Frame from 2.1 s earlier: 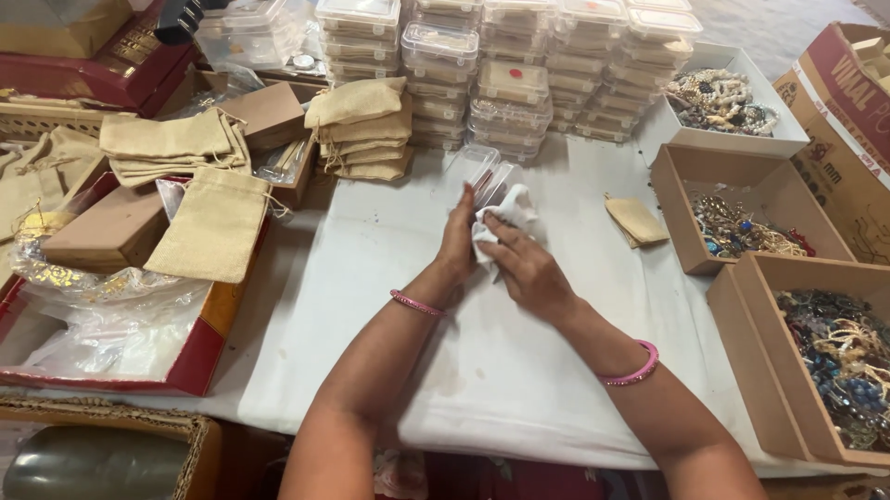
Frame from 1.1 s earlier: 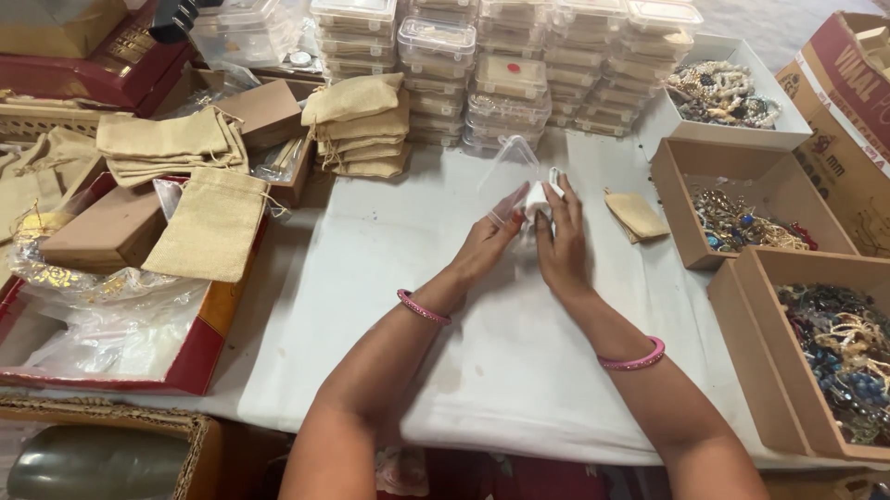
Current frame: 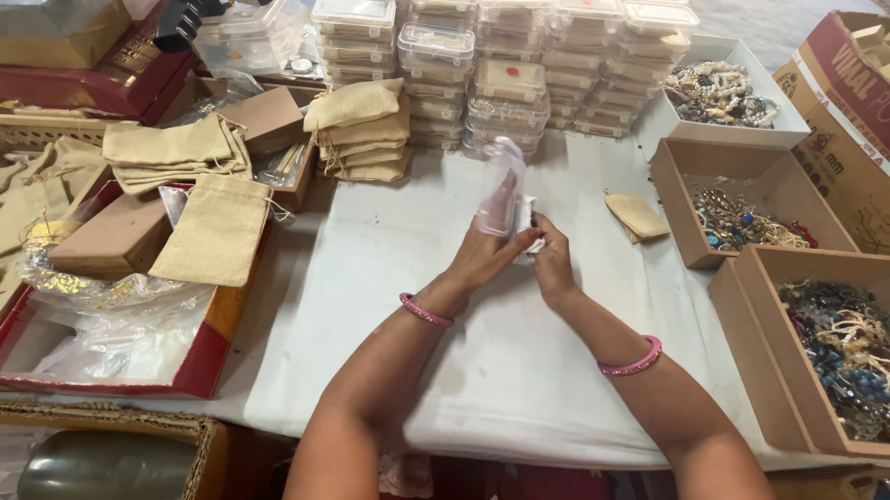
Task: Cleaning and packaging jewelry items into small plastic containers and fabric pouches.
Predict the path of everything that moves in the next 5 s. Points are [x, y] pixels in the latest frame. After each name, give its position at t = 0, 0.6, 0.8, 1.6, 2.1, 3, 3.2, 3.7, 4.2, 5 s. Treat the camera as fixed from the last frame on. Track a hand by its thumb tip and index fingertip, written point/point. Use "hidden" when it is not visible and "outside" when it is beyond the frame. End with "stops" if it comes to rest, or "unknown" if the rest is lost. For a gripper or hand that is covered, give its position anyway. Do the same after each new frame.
clear plastic hinged container: [501, 192] [502, 188] [515, 194] [530, 206] [531, 208] [519, 218] [528, 227] [526, 227] [529, 217] [523, 225]
white wiping cloth: [528, 225] [548, 224] [549, 223] [524, 227] [522, 222] [513, 236] [532, 211] [536, 202] [526, 218] [524, 211]
left hand: [535, 233]/[513, 175] [508, 226]/[507, 188] [512, 215]/[464, 177] [503, 208]/[527, 205] [504, 207]/[531, 210] [497, 205]/[521, 201] [506, 210]/[530, 203] [515, 220]/[527, 199] [488, 199]/[523, 200] [497, 203]/[520, 200]
right hand: [533, 241]/[518, 210] [536, 224]/[549, 203] [530, 223]/[550, 208] [521, 241]/[513, 209] [522, 241]/[518, 207] [508, 246]/[509, 230] [535, 217]/[547, 197] [537, 220]/[546, 189] [526, 242]/[511, 242] [524, 220]/[531, 194]

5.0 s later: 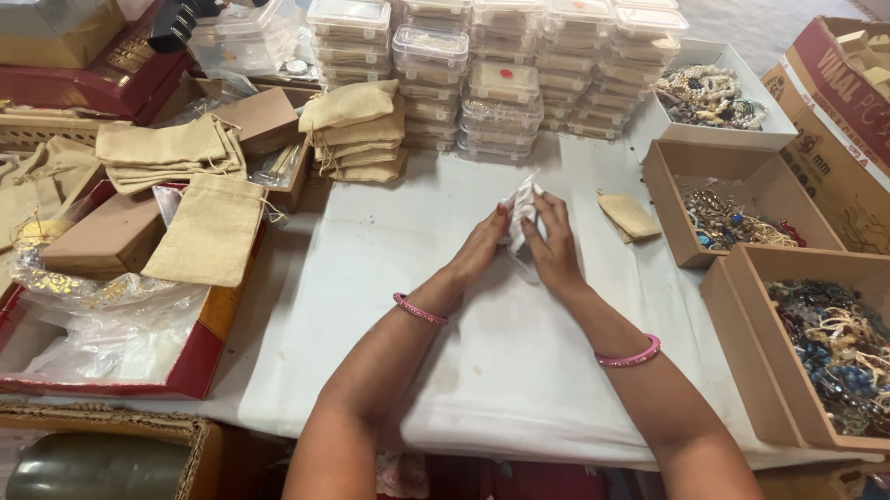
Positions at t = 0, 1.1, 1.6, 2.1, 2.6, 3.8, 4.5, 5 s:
clear plastic hinged container: [523, 225] [525, 227] [523, 236] [518, 237] [517, 239] [526, 228] [527, 228] [518, 203]
white wiping cloth: [524, 211] [515, 220] [526, 220] [510, 243] [506, 244] [526, 217] [524, 247] [530, 206]
left hand: [497, 203]/[520, 200] [492, 200]/[520, 208] [492, 202]/[521, 204] [489, 200]/[519, 204] [491, 201]/[520, 202] [511, 216]/[526, 212] [517, 219]/[526, 202] [494, 204]/[513, 190]
right hand: [525, 220]/[531, 194] [518, 229]/[522, 206] [537, 217]/[543, 203] [512, 248]/[508, 236] [515, 254]/[510, 238] [529, 229]/[528, 214] [525, 243]/[518, 229] [530, 225]/[536, 203]

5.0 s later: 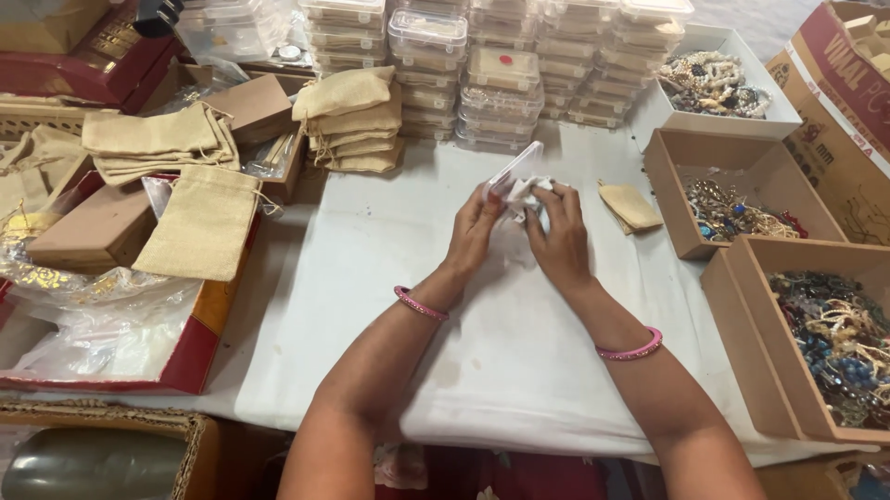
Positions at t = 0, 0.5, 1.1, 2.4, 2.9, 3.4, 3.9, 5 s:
clear plastic hinged container: [516, 192] [522, 194] [520, 189] [533, 199] [519, 186] [555, 217] [531, 196] [548, 215]
white wiping cloth: [528, 194] [525, 208] [515, 214] [520, 238] [509, 238] [546, 228] [518, 241] [520, 257]
left hand: [492, 193]/[511, 178] [493, 190]/[518, 191] [486, 187]/[524, 199] [522, 221]/[526, 184] [499, 204]/[522, 191] [540, 249]/[545, 197] [515, 209]/[519, 189] [530, 244]/[538, 197]
right hand: [528, 213]/[534, 191] [534, 216]/[523, 201] [522, 230]/[508, 217] [520, 225]/[519, 206] [514, 240]/[506, 217] [529, 223]/[539, 191] [519, 217]/[515, 204] [513, 232]/[507, 211]

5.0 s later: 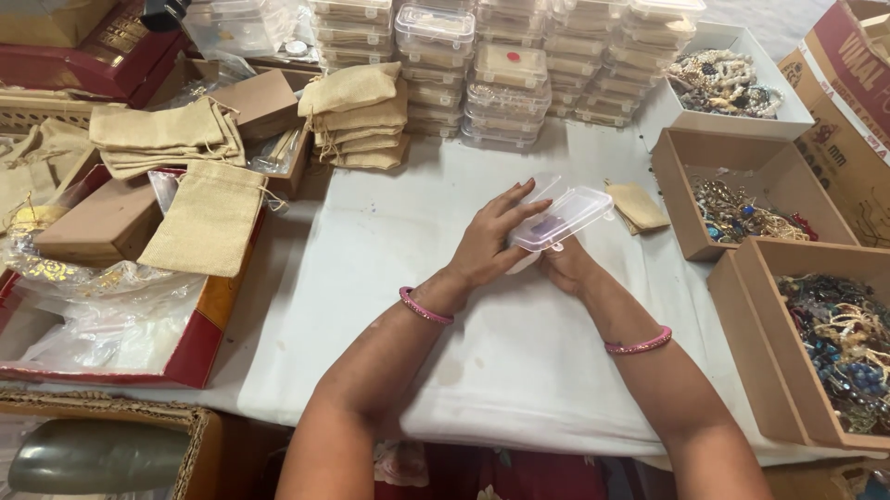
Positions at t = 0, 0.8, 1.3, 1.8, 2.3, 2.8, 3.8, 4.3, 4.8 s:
clear plastic hinged container: [559, 217] [546, 192] [557, 201] [552, 199] [552, 193] [530, 177] [497, 197] [504, 207] [505, 217]
white wiping cloth: [528, 258] hidden hidden [517, 263] [527, 243] [540, 230] [575, 196] stops
small folded beige pouch: [638, 207] [638, 207] [638, 207] [638, 207] [638, 207] [638, 207] [628, 186] [507, 216] [593, 172]
left hand: [541, 246]/[549, 199] [534, 223]/[531, 181] [542, 231]/[542, 189] [526, 228]/[540, 184] [540, 227]/[541, 183] [514, 208]/[515, 168] [475, 188]/[473, 172] [480, 187]/[481, 174] [483, 191]/[487, 179]
right hand: [523, 233]/[517, 211] [517, 233]/[520, 208] [534, 217]/[535, 189] [529, 228]/[516, 211] [538, 217]/[532, 195] [519, 239]/[504, 223] [643, 198]/[640, 181] [541, 212]/[533, 200] [613, 186]/[617, 172]

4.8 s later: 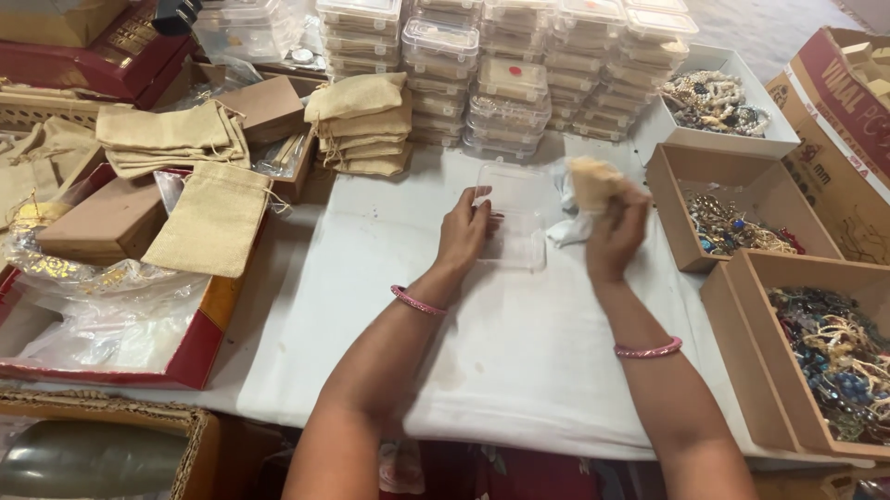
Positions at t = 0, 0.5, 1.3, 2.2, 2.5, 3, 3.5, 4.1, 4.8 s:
clear plastic hinged container: [509, 226] [504, 214] [504, 214] [504, 214] [501, 213] [506, 224] [513, 232] [510, 228] [547, 92]
small folded beige pouch: [595, 185] [500, 233] [509, 224] [502, 223] [500, 224] [505, 225] [513, 232] [509, 228] [549, 93]
left hand: [487, 202]/[491, 190] [487, 191]/[468, 166] [484, 234]/[492, 218] [494, 228]/[496, 192] [491, 235]/[469, 160] [506, 246]/[493, 175] [497, 247]/[497, 224] [490, 257]/[495, 221] [508, 234]/[498, 224]
right hand: [613, 199]/[618, 186] [527, 242]/[508, 228] [530, 237]/[529, 228] [526, 226]/[536, 188] [519, 234]/[536, 191] [519, 240]/[548, 183] [523, 266]/[529, 224] [522, 257]/[529, 222] [562, 120]/[570, 90]

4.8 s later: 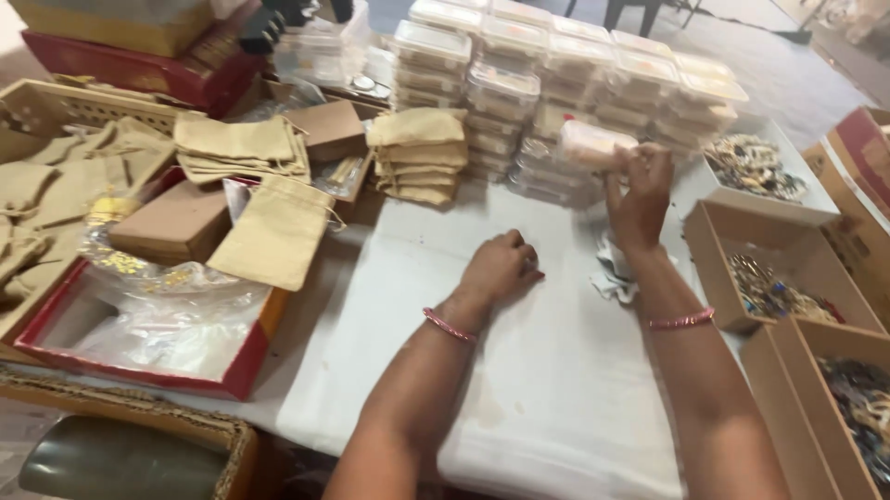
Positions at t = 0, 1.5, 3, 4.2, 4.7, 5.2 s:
clear plastic hinged container: [598, 146] [560, 115] stops
white wiping cloth: [615, 269] [615, 269] [615, 269] [615, 269] [642, 246] [538, 258]
small folded beige pouch: [598, 146] [560, 117] stops
gold necklace with blue stones: hidden hidden [533, 294] [542, 236] [540, 267] [539, 267]
left hand: [541, 275]/[531, 264] [516, 277]/[513, 261] [498, 270]/[502, 266] [459, 210]/[460, 200] [467, 243]/[461, 236] [473, 260]/[460, 253]
right hand: [605, 171]/[617, 145] [727, 270]/[728, 275] [554, 283]/[528, 257] [618, 255]/[624, 248] [634, 266]/[657, 247] [562, 280]/[537, 268]

